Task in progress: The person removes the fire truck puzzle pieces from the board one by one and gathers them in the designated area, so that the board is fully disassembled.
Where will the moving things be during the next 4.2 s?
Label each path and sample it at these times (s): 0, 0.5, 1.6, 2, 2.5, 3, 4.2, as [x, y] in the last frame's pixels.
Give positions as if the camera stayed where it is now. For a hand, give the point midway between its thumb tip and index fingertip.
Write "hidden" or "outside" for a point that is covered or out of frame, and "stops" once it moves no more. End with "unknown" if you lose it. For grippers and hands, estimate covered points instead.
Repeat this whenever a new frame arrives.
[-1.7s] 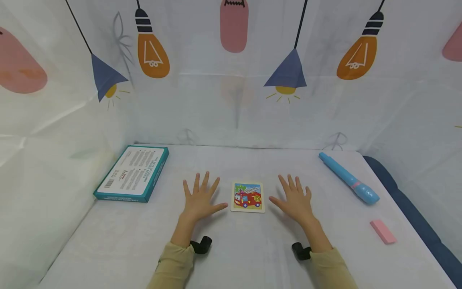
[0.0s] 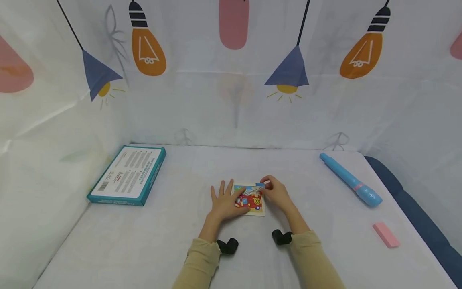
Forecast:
blue sky puzzle piece with red tab: [260, 187] [279, 186] [304, 186] [310, 186] [318, 188] [323, 189] hidden
right hand: [262, 187] [283, 185] [310, 187] [317, 187] [325, 188] [330, 190] [303, 181]

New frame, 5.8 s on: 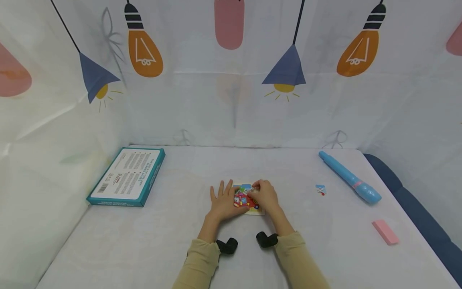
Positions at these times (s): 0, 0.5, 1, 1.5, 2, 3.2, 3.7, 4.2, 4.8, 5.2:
blue puzzle piece with green tab: [247, 189] [249, 185] [268, 182] [282, 184] [297, 187] [312, 189] stops
right hand: [251, 193] [255, 186] [275, 182] [290, 184] [304, 188] [322, 191] [321, 191] [312, 183] [292, 180] [275, 181]

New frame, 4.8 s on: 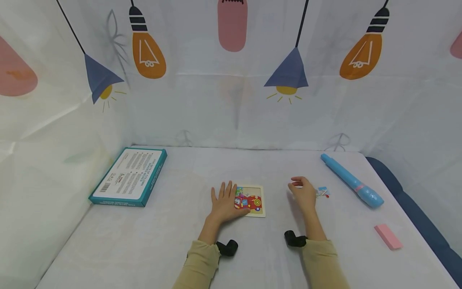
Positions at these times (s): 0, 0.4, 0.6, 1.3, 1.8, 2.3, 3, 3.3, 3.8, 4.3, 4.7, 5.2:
green tree corner puzzle piece: [239, 191] [239, 191] [239, 191] [239, 191] [238, 190] [238, 190] [249, 181] [261, 179] [278, 180] [290, 185] [299, 188] [302, 189]
right hand: [294, 183] [276, 183] [265, 185] [241, 196] [241, 192] [241, 192] [251, 184] [264, 181] [281, 182] [296, 187] [305, 190] [310, 192]

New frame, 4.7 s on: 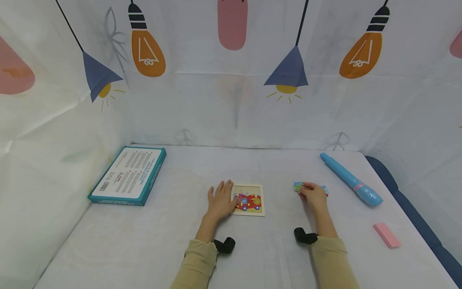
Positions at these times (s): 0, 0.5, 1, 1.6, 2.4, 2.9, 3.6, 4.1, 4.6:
red puzzle piece with yellow hose reel: [256, 201] [256, 201] [256, 201] [256, 201] [256, 201] [256, 199] [256, 196] [263, 190] [281, 189]
right hand: [305, 189] [309, 191] [303, 186] [284, 186] [263, 193] [258, 202] [258, 200] [266, 193] [284, 191]

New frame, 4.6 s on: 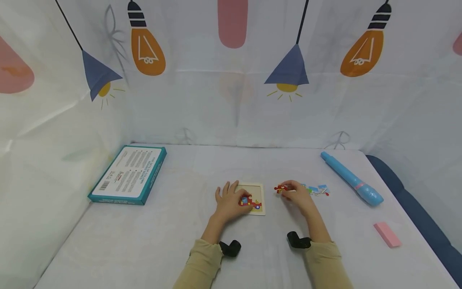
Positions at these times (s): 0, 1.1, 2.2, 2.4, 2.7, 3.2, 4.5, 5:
red puzzle piece with yellow hose reel: [281, 189] [313, 199] [330, 200] stops
right hand: [284, 191] [320, 200] [338, 202] [337, 201] [325, 195] [307, 192] [257, 193] [247, 199]

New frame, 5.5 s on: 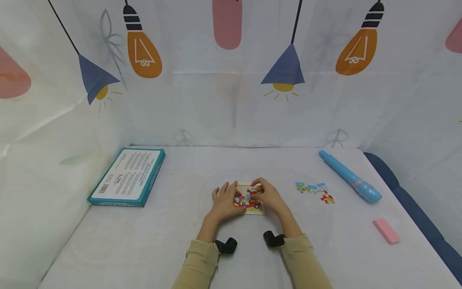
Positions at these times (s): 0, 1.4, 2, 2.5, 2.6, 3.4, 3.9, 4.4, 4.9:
red puzzle piece with blue window: [252, 193] [308, 195] [318, 199] [319, 200] stops
left hand: [243, 206] [243, 206] [243, 206] [243, 202] [243, 202] [240, 199] [236, 198] unknown
right hand: [253, 192] [312, 196] [326, 199] [316, 193] [310, 192] [278, 190] [261, 191] [241, 197] [240, 197]

